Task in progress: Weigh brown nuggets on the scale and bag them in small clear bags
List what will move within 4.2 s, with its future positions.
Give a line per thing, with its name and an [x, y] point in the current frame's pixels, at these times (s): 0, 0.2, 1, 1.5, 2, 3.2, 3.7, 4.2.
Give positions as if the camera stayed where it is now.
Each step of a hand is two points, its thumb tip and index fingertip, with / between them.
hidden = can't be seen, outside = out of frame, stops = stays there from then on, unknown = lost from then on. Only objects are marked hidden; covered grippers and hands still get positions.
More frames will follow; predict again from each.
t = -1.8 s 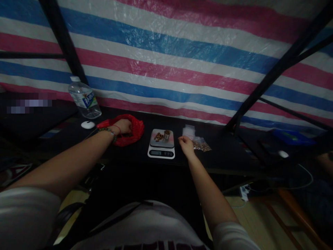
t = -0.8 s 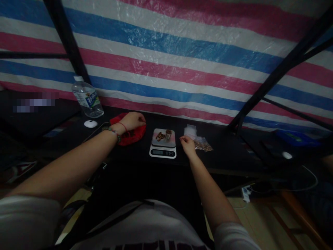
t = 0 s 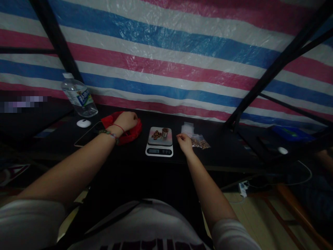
left hand: [139, 121]/[141, 121] [129, 132]/[128, 131] [127, 131]/[128, 130] [127, 131]/[128, 131] [128, 130]/[128, 129] [126, 127]/[127, 127] [157, 130]/[158, 129] [158, 127]/[161, 128]
right hand: [179, 137]/[176, 137] [178, 137]/[176, 137] [178, 137]/[176, 135] [173, 144]/[168, 142] [180, 138]/[180, 129] [179, 138]/[178, 131] stops

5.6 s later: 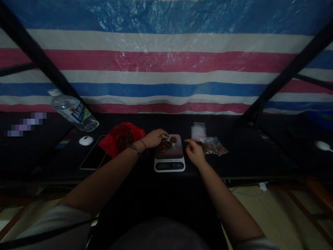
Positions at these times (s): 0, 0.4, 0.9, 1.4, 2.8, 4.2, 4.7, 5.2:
small clear zip bag: hidden hidden hidden hidden [159, 156] [159, 176] [159, 168] [157, 171]
left hand: [161, 137]/[168, 137] [150, 150]/[158, 148] [143, 160]/[151, 159] [145, 160]/[152, 159] [149, 158]/[148, 137] [159, 178]/[160, 183] [151, 167]/[150, 173] [160, 187]/[161, 166]
right hand: [188, 147]/[184, 141] [185, 144]/[185, 138] [171, 143]/[174, 137] [173, 142]/[175, 137] [159, 158]/[163, 158] [161, 174]/[162, 176] [166, 170]/[163, 173] [159, 172]/[155, 169]

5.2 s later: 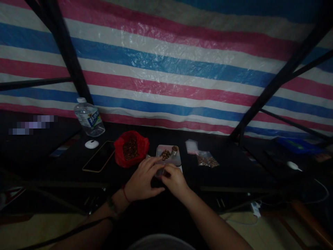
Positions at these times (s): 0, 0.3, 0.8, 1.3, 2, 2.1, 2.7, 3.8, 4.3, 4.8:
small clear plastic cup: [175, 151] [175, 151] [175, 150] [159, 160] [150, 159] [153, 160] [188, 156] hidden hidden [186, 156]
small clear zip bag: [160, 173] [156, 177] [148, 162] [147, 165] [145, 164] [145, 163] [147, 162] [151, 161] [160, 150] [158, 149]
small heap of brown nuggets: [165, 154] [165, 154] [165, 154] [165, 154] [165, 154] [165, 154] [165, 154] [164, 153] [161, 145] [158, 143]
left hand: [163, 187]/[165, 167] [158, 186]/[162, 169] [152, 167]/[150, 156] [153, 169]/[150, 158] [153, 167]/[150, 158] [152, 167]/[150, 158] [151, 166]/[149, 155] [156, 166]/[154, 153] [166, 153]/[163, 145] [163, 151]/[161, 143]
right hand: [161, 175]/[158, 172] [158, 178]/[158, 175] [172, 152]/[174, 147] [156, 167]/[155, 157] [153, 164]/[149, 144] [155, 167]/[150, 147] [186, 158]/[186, 150] [166, 153]/[162, 155] [161, 147]/[157, 147] [160, 147]/[152, 144]

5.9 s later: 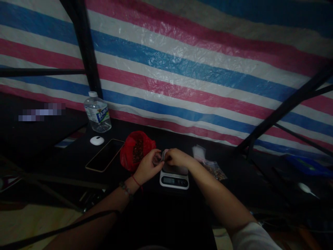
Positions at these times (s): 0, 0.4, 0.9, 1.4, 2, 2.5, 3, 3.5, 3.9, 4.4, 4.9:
small clear zip bag: [158, 159] [159, 160] [163, 163] [173, 174] [170, 176] [170, 181] [170, 183] [170, 185] [171, 186] [202, 172] [213, 170]
left hand: [162, 162]/[161, 153] [163, 165]/[163, 156] [167, 169]/[166, 156] [176, 185]/[176, 177] [172, 186]/[173, 179] [165, 175]/[165, 174] [166, 179]/[166, 178] [168, 185]/[169, 187] [163, 181]/[162, 182] [159, 173]/[161, 167] [138, 157]/[140, 151]
right hand: [169, 162]/[166, 162] [163, 159]/[159, 156] [162, 167]/[161, 165] [181, 168]/[179, 162] [178, 171]/[177, 172] [177, 174]/[176, 175] [174, 178]/[174, 179] [170, 184]/[169, 186] [175, 181]/[176, 184] [206, 163]/[201, 164] [220, 160]/[221, 155]

